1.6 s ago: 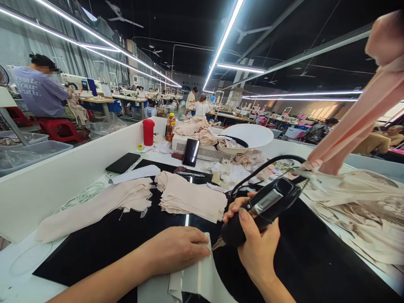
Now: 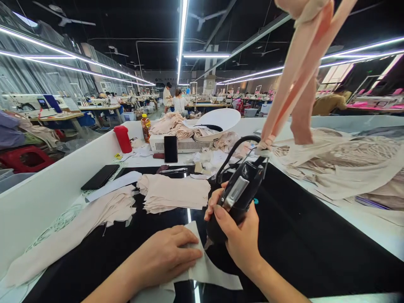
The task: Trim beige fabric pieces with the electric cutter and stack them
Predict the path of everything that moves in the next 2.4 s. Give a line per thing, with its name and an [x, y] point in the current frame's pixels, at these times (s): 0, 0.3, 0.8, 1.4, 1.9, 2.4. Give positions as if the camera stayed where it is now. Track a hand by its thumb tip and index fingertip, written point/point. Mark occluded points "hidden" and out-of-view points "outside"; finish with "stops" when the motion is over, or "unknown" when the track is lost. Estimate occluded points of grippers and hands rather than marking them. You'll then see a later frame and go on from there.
black electric cutter: [235, 197] [232, 199] [275, 222] [286, 233] [268, 216] [248, 215]
beige fabric piece: [178, 265] [176, 265] [173, 255] [171, 257] stops
left hand: [197, 260]/[203, 257] [196, 260]/[202, 257] [209, 273]/[217, 274] [207, 281]/[218, 276] [203, 284]/[217, 277] [202, 285]/[216, 280]
right hand: [211, 202]/[222, 192] [209, 203]/[219, 194] [241, 223]/[252, 206] [245, 237]/[262, 225] [235, 218]/[247, 205] [220, 217]/[231, 205]

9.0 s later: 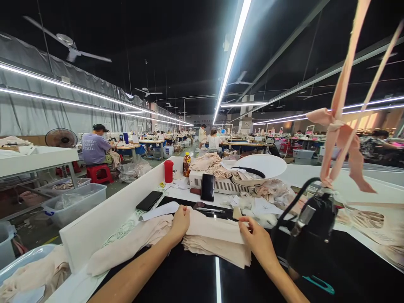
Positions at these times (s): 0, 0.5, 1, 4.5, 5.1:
right hand: [240, 223]/[237, 223] [233, 226]/[230, 216] [229, 227]/[227, 223] unknown

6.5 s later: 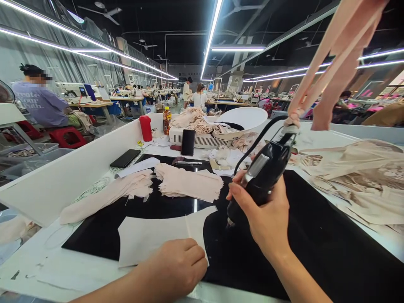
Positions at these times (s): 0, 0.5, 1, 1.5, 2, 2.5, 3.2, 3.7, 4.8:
black electric cutter: [260, 180] [265, 217] [257, 218] [256, 219] [256, 218] [256, 217] [253, 216] [252, 216] [256, 214]
left hand: [202, 262]/[199, 274] [200, 255]/[198, 272] [203, 256]/[200, 270] [204, 250]/[202, 258] [202, 250]/[199, 252] [203, 246]/[197, 256] [201, 251]/[203, 253] [203, 258]/[203, 258] [202, 255]/[203, 256]
right hand: [228, 182]/[246, 173] [229, 217]/[245, 194] [226, 218]/[242, 196] [224, 218]/[241, 197] [225, 218]/[241, 197] [228, 215]/[245, 195] [226, 215]/[242, 195] [229, 215]/[245, 196] [229, 211]/[246, 193]

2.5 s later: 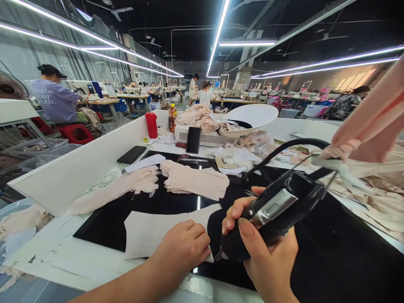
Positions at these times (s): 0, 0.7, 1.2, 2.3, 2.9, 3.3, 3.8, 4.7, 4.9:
black electric cutter: [271, 215] [267, 214] [266, 213] [272, 211] [267, 211] [266, 211] [290, 224] [295, 187] [293, 187]
beige fabric piece: [169, 233] [169, 233] [168, 233] [168, 233] [169, 234] [169, 234] [169, 244] [162, 240] [162, 239]
left hand: [207, 242]/[201, 252] [206, 248]/[207, 249] [207, 255]/[208, 254] [206, 251]/[207, 252] [207, 251]/[207, 252] [207, 250]/[207, 250] [209, 278]/[209, 281] [218, 253]/[223, 234] [221, 251]/[222, 234]
right hand: [236, 213]/[254, 193] [234, 213]/[250, 194] [237, 213]/[254, 194] [237, 209]/[255, 191] [232, 208]/[251, 191] [230, 209]/[248, 191] [241, 218]/[259, 198] [247, 185]/[260, 186] [246, 185]/[261, 181]

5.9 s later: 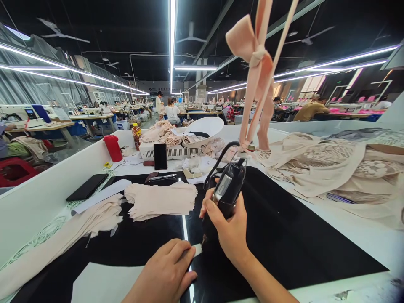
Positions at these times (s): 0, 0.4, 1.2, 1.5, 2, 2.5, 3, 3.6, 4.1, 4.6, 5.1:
black electric cutter: [224, 195] [221, 198] [222, 195] [223, 197] [225, 195] [214, 198] [221, 196] [221, 203] [229, 198] [224, 200] [228, 206]
beige fabric piece: [129, 286] [130, 287] [132, 288] [133, 289] [138, 290] stops
left hand: [196, 271]/[196, 252] [197, 270]/[198, 252] [185, 271]/[191, 262] [184, 271]/[192, 262] [193, 283]/[195, 259] [196, 283]/[196, 258] [197, 280]/[196, 259] [194, 278]/[196, 259] [192, 276]/[196, 260] [189, 272]/[191, 257] [179, 271]/[188, 266]
right hand: [203, 197]/[214, 193] [202, 200]/[212, 196] [201, 198]/[213, 189] [203, 200]/[214, 192] [204, 198]/[214, 194] [194, 201]/[204, 197] [202, 197]/[213, 192] [202, 205]/[213, 192] [207, 200]/[216, 198] [203, 204]/[217, 188] [204, 209]/[218, 198]

